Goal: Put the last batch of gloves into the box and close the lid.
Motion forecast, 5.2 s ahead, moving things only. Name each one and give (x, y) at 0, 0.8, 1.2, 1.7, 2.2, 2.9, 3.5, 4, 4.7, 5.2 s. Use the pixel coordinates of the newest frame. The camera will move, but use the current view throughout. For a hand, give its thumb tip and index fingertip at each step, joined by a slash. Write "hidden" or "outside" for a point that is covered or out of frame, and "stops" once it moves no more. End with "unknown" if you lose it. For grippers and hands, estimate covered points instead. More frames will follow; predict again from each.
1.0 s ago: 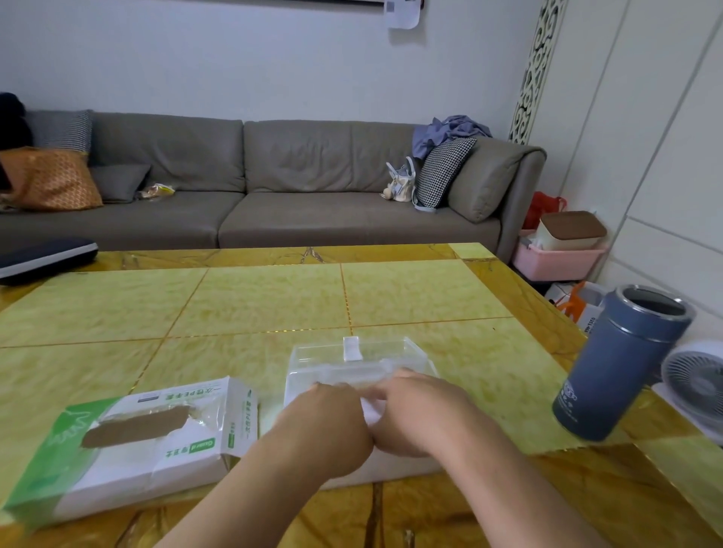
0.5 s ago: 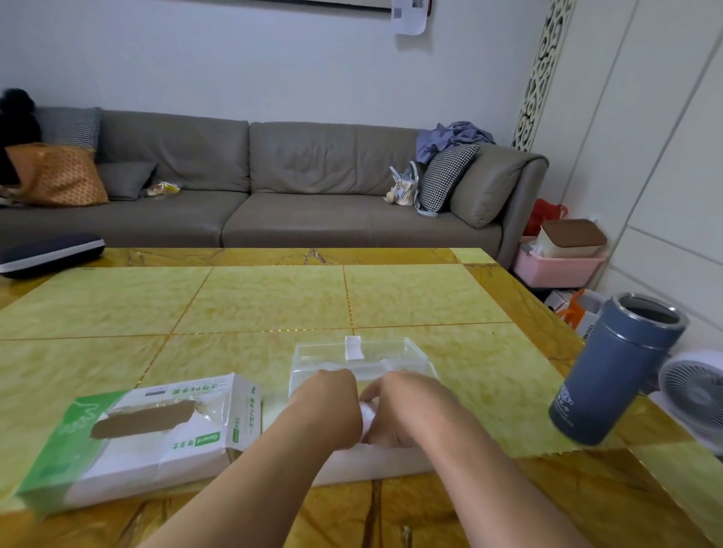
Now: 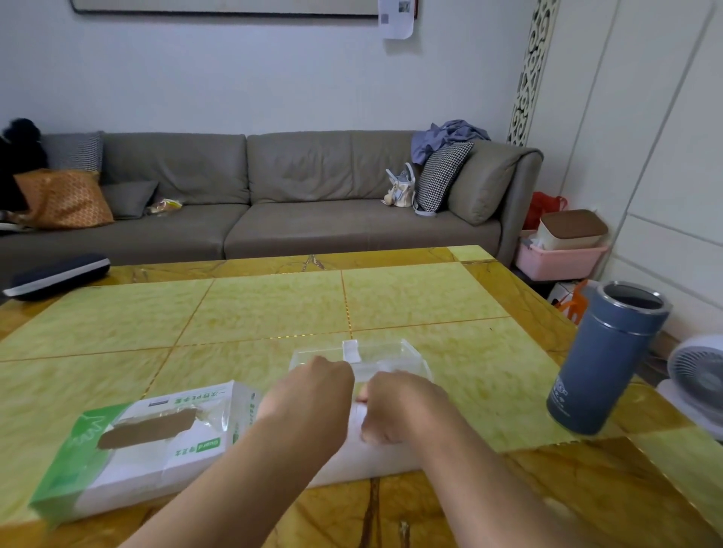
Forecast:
clear plastic box with hinged lid: (364, 411) (364, 411) (371, 416) (368, 405) (362, 406) (347, 404) (348, 406) (348, 407) (344, 402) (346, 399)
bunch of translucent disposable gloves: (358, 412) (362, 406) (341, 402) (341, 402) (341, 402) (341, 402) hidden hidden hidden hidden
left hand: (311, 396)/(334, 387) (309, 393)/(329, 383) (292, 411)/(285, 390) (291, 398)/(289, 383) (262, 377)/(291, 388) (296, 424)/(283, 374) (297, 411)/(281, 380) (278, 403)/(271, 380) (297, 406)/(260, 345) (298, 408)/(260, 348)
right hand: (372, 434)/(360, 410) (421, 353)/(402, 362) (424, 354)/(420, 371) (428, 362)/(416, 341) (443, 312)/(415, 335) (416, 308)/(395, 335) (414, 385)/(400, 343) (412, 411)/(398, 341) (375, 407)/(377, 326) (384, 397)/(394, 315)

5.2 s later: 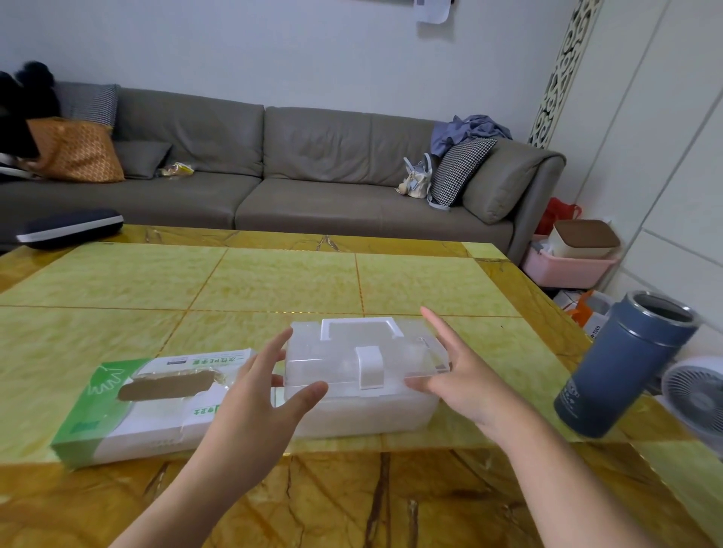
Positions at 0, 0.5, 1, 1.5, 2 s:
clear plastic box with hinged lid: (364, 377) (361, 380) (361, 381) (352, 378) (338, 374)
green and white cardboard glove box: (159, 403) (159, 403) (159, 403) (159, 403) (186, 383)
left hand: (325, 380)/(288, 318) (320, 394)/(290, 326) (315, 377)/(293, 329) (313, 371)/(293, 324) (246, 382)/(254, 342)
right hand: (402, 380)/(420, 301) (410, 366)/(412, 315) (380, 372)/(395, 304) (340, 397)/(350, 316) (326, 391)/(340, 313)

